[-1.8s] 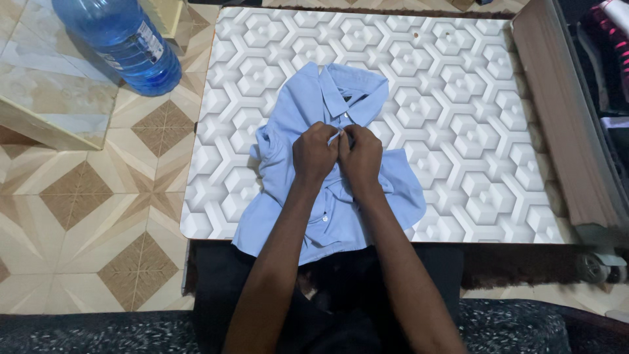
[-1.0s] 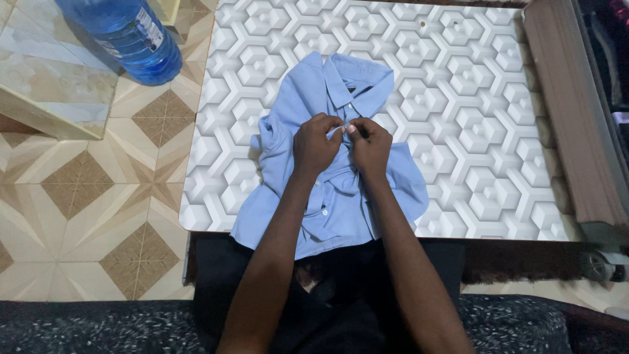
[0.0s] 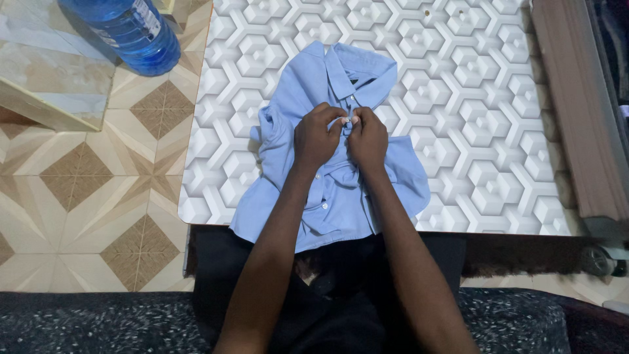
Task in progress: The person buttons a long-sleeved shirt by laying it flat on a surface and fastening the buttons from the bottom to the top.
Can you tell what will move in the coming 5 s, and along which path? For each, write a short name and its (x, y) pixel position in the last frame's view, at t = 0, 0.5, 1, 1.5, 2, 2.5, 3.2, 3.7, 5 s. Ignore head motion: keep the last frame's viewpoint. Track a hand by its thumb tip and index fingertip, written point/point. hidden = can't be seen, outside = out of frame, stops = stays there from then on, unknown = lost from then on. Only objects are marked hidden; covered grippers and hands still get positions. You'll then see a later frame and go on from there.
light blue long-sleeved shirt: (340, 152) (340, 153) (339, 155) (339, 157) (340, 156) (340, 157) (339, 157) (339, 153) (336, 167)
left hand: (345, 119)/(344, 116) (331, 114)/(335, 109) (336, 114)/(336, 107) (348, 119)/(346, 106) (344, 119)/(343, 108) (342, 120)/(333, 106) (344, 122)/(334, 107) (330, 106)/(326, 99) (323, 108)/(327, 85)
right hand: (356, 115)/(355, 113) (349, 113)/(360, 115) (354, 124)/(351, 113) (356, 116)/(357, 115) (356, 119)/(355, 114) (354, 120)/(353, 115) (360, 119)/(359, 109) (350, 113)/(354, 105) (358, 121)/(363, 100)

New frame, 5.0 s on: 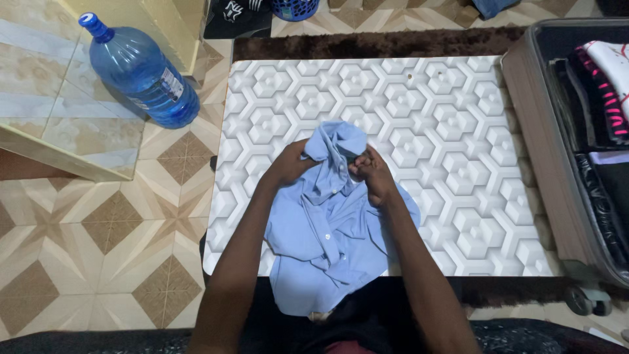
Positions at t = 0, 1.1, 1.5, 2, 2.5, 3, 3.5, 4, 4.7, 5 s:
light blue long-sleeved shirt: (337, 214) (336, 217) (325, 222) (333, 201) (368, 229) (365, 223) (363, 219) (363, 197) (349, 196) (340, 223)
left hand: (322, 165)/(324, 144) (274, 157)/(268, 145) (256, 221)/(268, 207) (224, 179)/(217, 179) (275, 213)/(288, 203) (276, 225)/(286, 193) (270, 202)/(288, 190) (162, 151)/(171, 154) (128, 150)/(137, 157) (107, 177)/(113, 179)
right hand: (356, 171)/(360, 150) (383, 194)/(368, 169) (351, 163)/(358, 147) (419, 119)/(407, 117) (465, 205)/(484, 173) (436, 195)/(418, 187) (429, 188)/(418, 179) (574, 149)/(579, 137) (608, 133)/(606, 130) (616, 147)/(612, 147)

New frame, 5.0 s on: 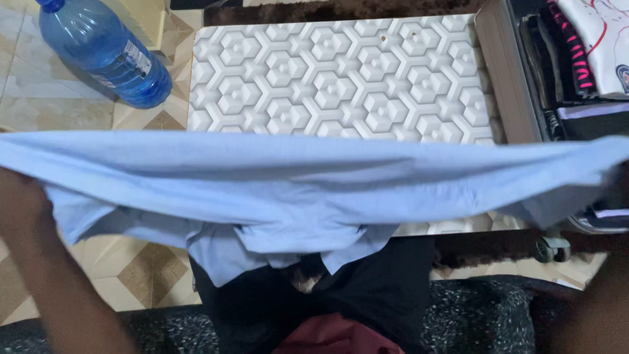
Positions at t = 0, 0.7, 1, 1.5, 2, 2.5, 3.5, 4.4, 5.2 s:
light blue long-sleeved shirt: (310, 192) (320, 137) (317, 135) (315, 120) (317, 126) (314, 119) (314, 125) (317, 126) (317, 129)
left hand: (58, 154)/(66, 156) (197, 106)/(182, 92) (266, 171)/(243, 147) (264, 112)/(241, 91) (256, 119)/(236, 103) (330, 187)/(320, 175) (301, 211)/(300, 211) (323, 236)/(317, 237) (322, 238)/(316, 242)
right hand: (587, 103)/(584, 103) (455, 102)/(469, 85) (369, 165)/(386, 139) (359, 112)/(377, 88) (399, 116)/(414, 106) (392, 186)/(405, 174) (412, 228)/(407, 220) (371, 131)/(376, 123) (380, 115)/(378, 119)

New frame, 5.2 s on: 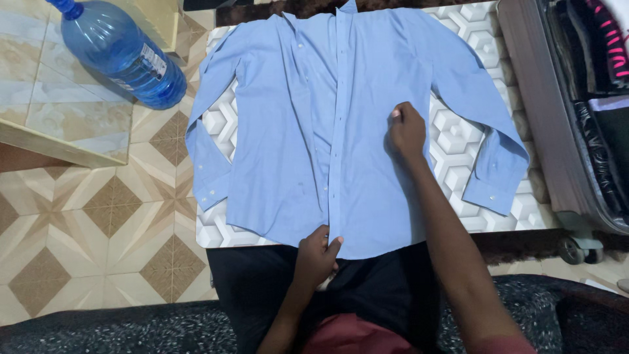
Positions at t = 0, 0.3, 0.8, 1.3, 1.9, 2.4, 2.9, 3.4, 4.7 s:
left hand: (341, 238)/(335, 242) (341, 239)/(334, 242) (341, 239)/(335, 241) (340, 238)/(332, 243) (273, 228)/(261, 212) (233, 216)/(222, 204) (216, 264)/(209, 255) (316, 241)/(314, 229) (440, 262)/(434, 213)
right hand: (397, 111)/(395, 115) (415, 115)/(411, 123) (393, 133)/(383, 125) (393, 139)/(385, 138) (311, 196)/(319, 170) (319, 187)/(336, 187) (308, 240)/(319, 224) (409, 168)/(431, 154) (410, 88)/(436, 67)

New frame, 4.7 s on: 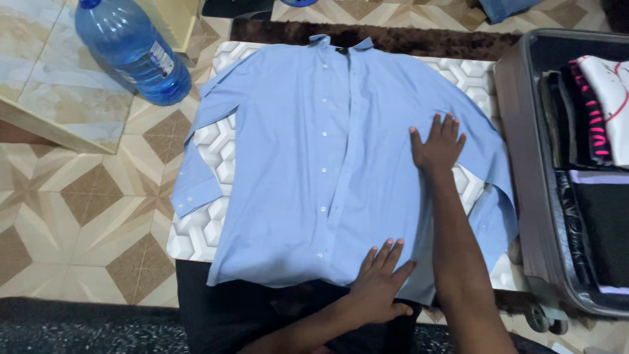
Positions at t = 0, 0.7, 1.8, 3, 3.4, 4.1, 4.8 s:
light blue long-sleeved shirt: (336, 162) (331, 163) (333, 175) (341, 176) (334, 173) (336, 162) (345, 154)
left hand: (410, 314)/(413, 262) (225, 250)/(206, 241) (190, 255)/(192, 253) (234, 280)/(233, 275) (212, 267)/(216, 263) (251, 148)/(239, 129) (258, 106)/(254, 96)
right hand: (411, 132)/(440, 116) (314, 226)/(324, 216) (441, 281)/(446, 286) (436, 300)/(450, 304) (330, 272)/(338, 257) (300, 206)/(308, 179) (309, 148)/(317, 132)

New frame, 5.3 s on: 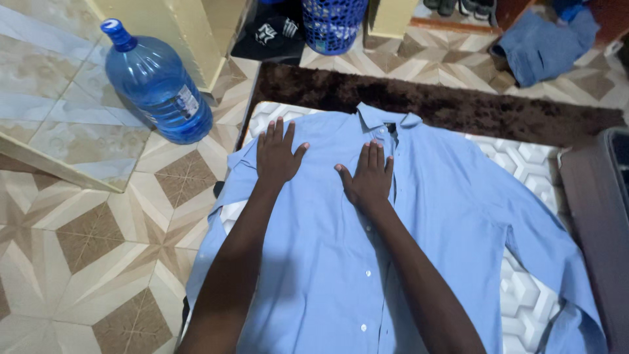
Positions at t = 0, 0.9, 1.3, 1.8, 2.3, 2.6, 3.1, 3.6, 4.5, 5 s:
light blue long-sleeved shirt: (383, 236) (387, 230) (384, 232) (378, 236) (378, 241) (379, 246) (375, 254) (367, 259) (362, 278) (366, 275)
left hand: (308, 144)/(291, 120) (316, 121)/(302, 111) (315, 117)/(308, 115) (382, 258)/(357, 248) (355, 296)/(355, 299) (357, 301)/(346, 304) (259, 327)/(242, 331) outside outside outside
right hand: (337, 166)/(370, 144) (378, 127)/(379, 129) (378, 127)/(384, 129) (373, 123)/(380, 116) (371, 122)/(378, 117) (373, 123)/(384, 118) (362, 171)/(381, 153) (353, 253)/(369, 247) outside outside

